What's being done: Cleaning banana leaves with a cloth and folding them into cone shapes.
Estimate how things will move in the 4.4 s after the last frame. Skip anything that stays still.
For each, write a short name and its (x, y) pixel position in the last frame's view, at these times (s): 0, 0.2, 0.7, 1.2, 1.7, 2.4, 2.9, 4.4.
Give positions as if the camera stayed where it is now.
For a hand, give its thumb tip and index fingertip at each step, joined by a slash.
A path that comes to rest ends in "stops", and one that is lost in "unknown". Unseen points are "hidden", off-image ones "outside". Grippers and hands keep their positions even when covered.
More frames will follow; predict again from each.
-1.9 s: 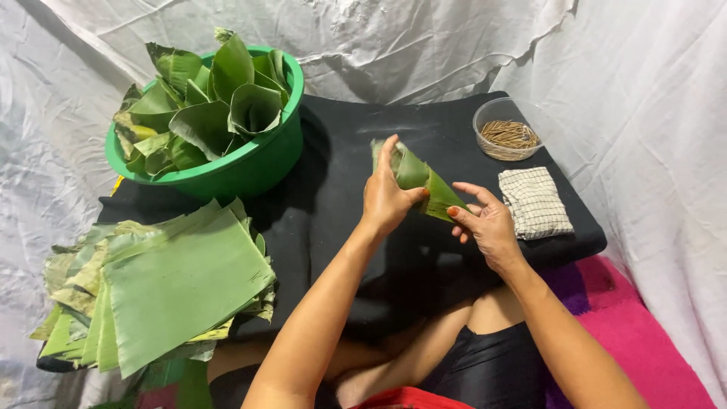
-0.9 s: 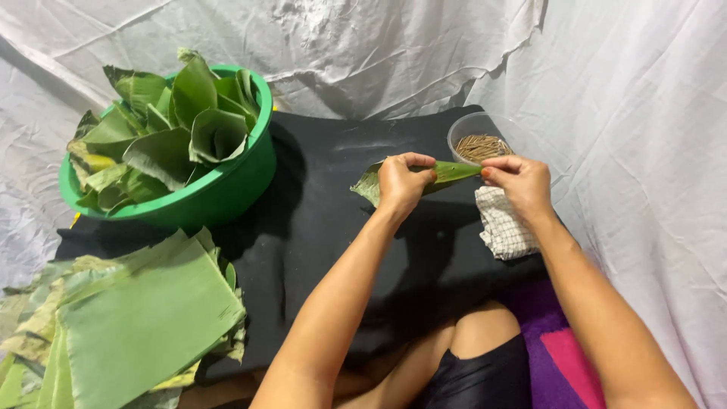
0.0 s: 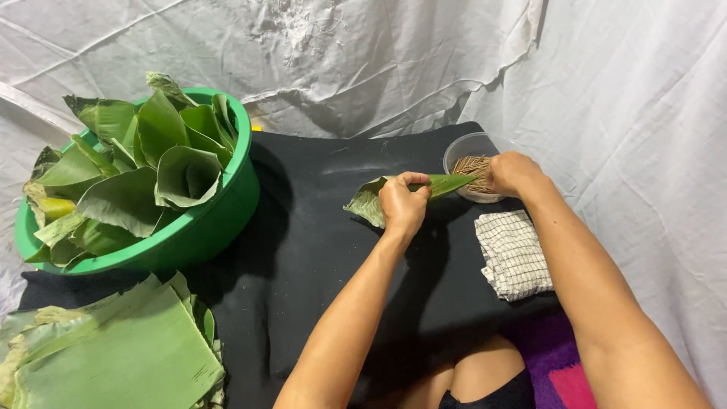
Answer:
rolled banana leaf cone: (423, 186) (422, 187) (421, 188) (421, 194) (417, 209) (408, 217) (394, 225) (364, 236)
thin wooden toothpick: hidden hidden (450, 193) (440, 206) (433, 218) (426, 222) (417, 228) (390, 239)
left hand: (428, 192)/(428, 183) (428, 192)/(428, 182) (430, 190)/(427, 177) (426, 201)/(421, 190) (425, 221)/(418, 214) (415, 219)/(405, 203) (402, 234)/(401, 208) (342, 258)/(342, 249)
right hand: (492, 189)/(489, 183) (494, 183)/(488, 178) (461, 195)/(456, 189) (448, 209)/(442, 201) (440, 223)/(442, 217) (426, 226)/(430, 219) (437, 220)/(441, 195) (441, 249)/(441, 234)

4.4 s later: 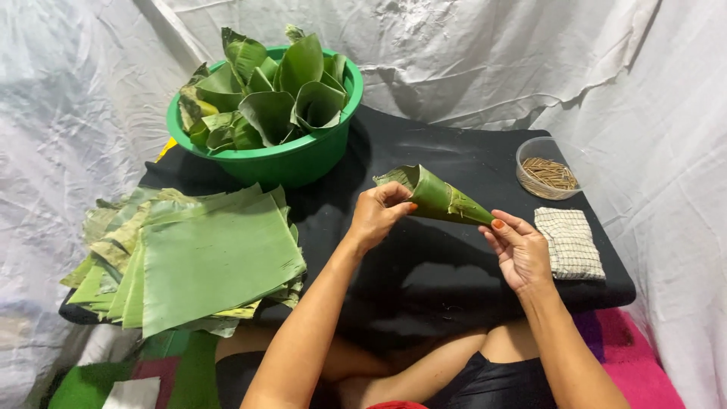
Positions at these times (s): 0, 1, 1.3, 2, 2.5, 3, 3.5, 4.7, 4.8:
rolled banana leaf cone: (434, 197) (435, 210) (448, 215) (467, 220) (447, 214) (371, 207) (387, 84) (354, 93) (355, 94)
thin wooden toothpick: (457, 203) hidden hidden hidden (423, 217) (336, 199) hidden hidden hidden
left hand: (414, 209)/(416, 201) (418, 215)/(417, 207) (432, 226)/(430, 215) (443, 259)/(443, 222) (389, 241)/(395, 219) (305, 193)/(296, 170) (330, 82)/(304, 77) (299, 110)/(309, 111) (300, 117)/(309, 108)
right hand: (498, 223)/(499, 212) (468, 238)/(468, 225) (499, 193)/(485, 183) (506, 199)/(503, 178) (503, 212)/(497, 188) (438, 202)/(439, 192) (444, 95)/(445, 81) (382, 102)/(383, 97) (379, 105)/(383, 100)

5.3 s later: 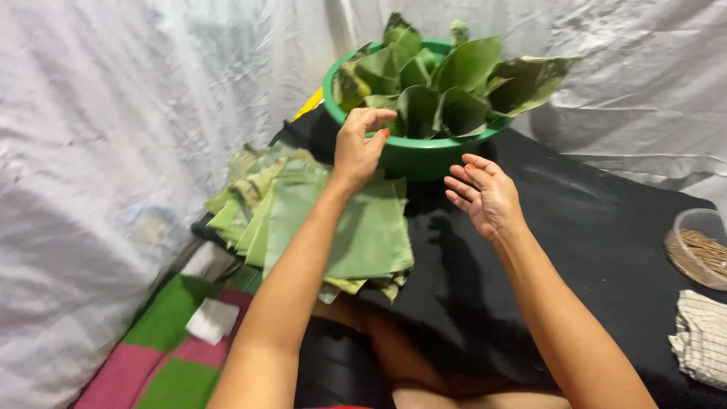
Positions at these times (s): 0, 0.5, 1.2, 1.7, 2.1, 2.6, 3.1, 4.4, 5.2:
flat square banana leaf: (341, 227) (333, 225) (347, 241) (446, 255) (564, 277) (568, 284) (568, 280) stops
folded white checkered cloth: (702, 339) (702, 339) (702, 339) (702, 339) (702, 339) (714, 321) (524, 279) (528, 243) (524, 271)
left hand: (387, 133)/(396, 114) (293, 220)/(287, 207) (300, 231)/(287, 225) (381, 232)/(387, 219) (476, 259)/(491, 248) (474, 277)/(484, 265) (478, 282)/(485, 270) stops
right hand: (468, 167)/(467, 159) (401, 236)/(403, 215) (410, 266)/(410, 249) (514, 282)/(517, 261) (636, 326)/(636, 305) (708, 352)/(702, 319) (536, 315)/(508, 291) (540, 276)/(520, 256) (542, 308)/(510, 289)

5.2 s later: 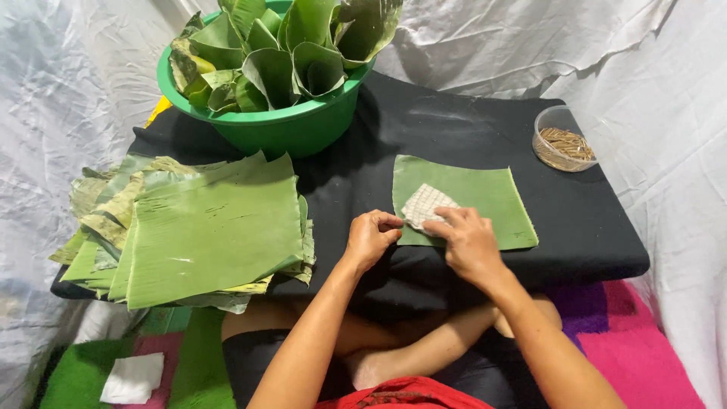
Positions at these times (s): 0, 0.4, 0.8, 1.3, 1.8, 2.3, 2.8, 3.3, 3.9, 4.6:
folded white checkered cloth: (431, 209) (480, 196) (463, 212) (463, 212) (487, 195) (418, 188) (479, 200) (440, 188) (408, 182) (412, 189)
left hand: (399, 237)/(402, 224) (398, 236)/(402, 224) (398, 236)/(402, 223) (400, 225)/(407, 221) (498, 232)/(504, 204) (418, 215)/(431, 200) (482, 230)/(495, 215) (446, 217)/(455, 202) (417, 208)/(428, 195) (415, 218)/(427, 203)
right hand: (455, 237)/(425, 229) (495, 229)/(474, 210) (521, 199)/(521, 186) (525, 204)/(528, 182) (528, 206)/(523, 185) stops

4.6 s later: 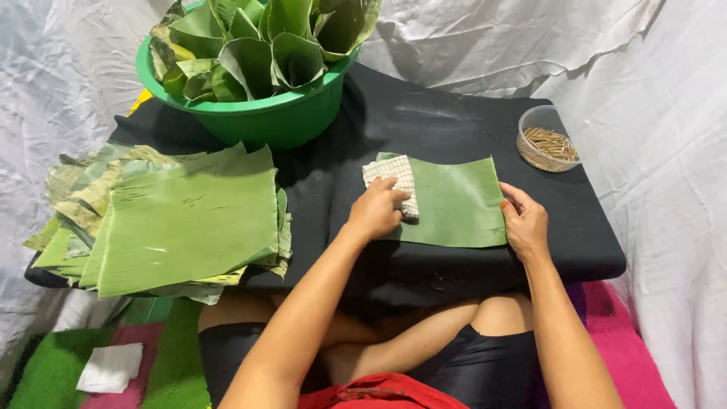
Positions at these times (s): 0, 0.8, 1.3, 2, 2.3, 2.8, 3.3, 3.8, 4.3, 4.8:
flat square banana leaf: (441, 202) (440, 201) (438, 200) (429, 200) (429, 202) (437, 186) (439, 216) (446, 221) (441, 221) (447, 218)
folded white checkered cloth: (392, 186) (385, 198) (449, 211) (492, 200) (548, 210) (566, 223) (557, 217) (504, 180) (460, 185) (419, 221)
left hand: (393, 216)/(406, 200) (387, 228)/(401, 211) (424, 229)/(426, 201) (380, 219)/(384, 204) (368, 214)/(377, 203) (369, 198)/(363, 158) (377, 194)/(376, 179) (377, 208)/(382, 194) (374, 211)/(376, 199) (376, 212)/(378, 203)
right hand: (503, 206)/(500, 185) (502, 206)/(498, 185) (501, 206)/(498, 185) (486, 229)/(485, 206) (514, 216)/(519, 200) (500, 191)/(501, 175) (530, 204)/(512, 203) (513, 207)/(500, 186) (458, 206)/(448, 191) (440, 243)/(420, 240)

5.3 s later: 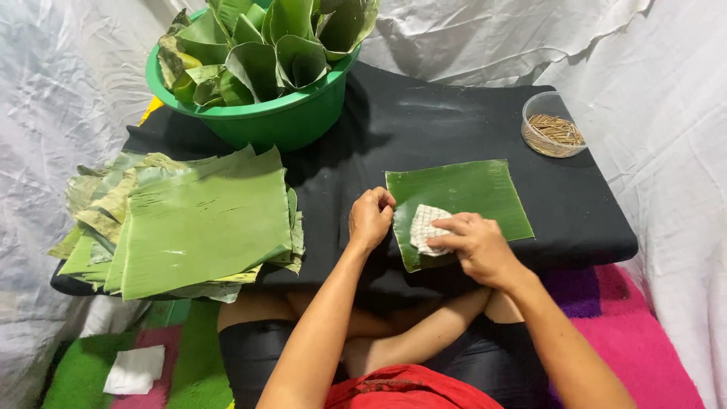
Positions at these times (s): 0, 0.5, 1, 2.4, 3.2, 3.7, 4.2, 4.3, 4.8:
flat square banana leaf: (457, 210) (455, 213) (456, 211) (456, 198) (434, 175) (407, 180) (430, 196) (436, 196) (444, 189)
folded white checkered cloth: (432, 229) (459, 188) (518, 171) (564, 197) stops
left hand: (388, 211)/(391, 208) (390, 211)/(393, 211) (390, 211)/(393, 212) (392, 198)/(384, 181) (408, 193)/(386, 176) (349, 149)/(378, 143) (382, 203)/(385, 176) stops
right hand: (459, 246)/(431, 246) (480, 215)/(455, 201) (533, 196)/(512, 177) (517, 170)/(522, 164) (488, 192)/(496, 178) (489, 192)/(468, 184) (514, 209)/(486, 189) (519, 210)/(495, 182) (533, 183)/(512, 176)

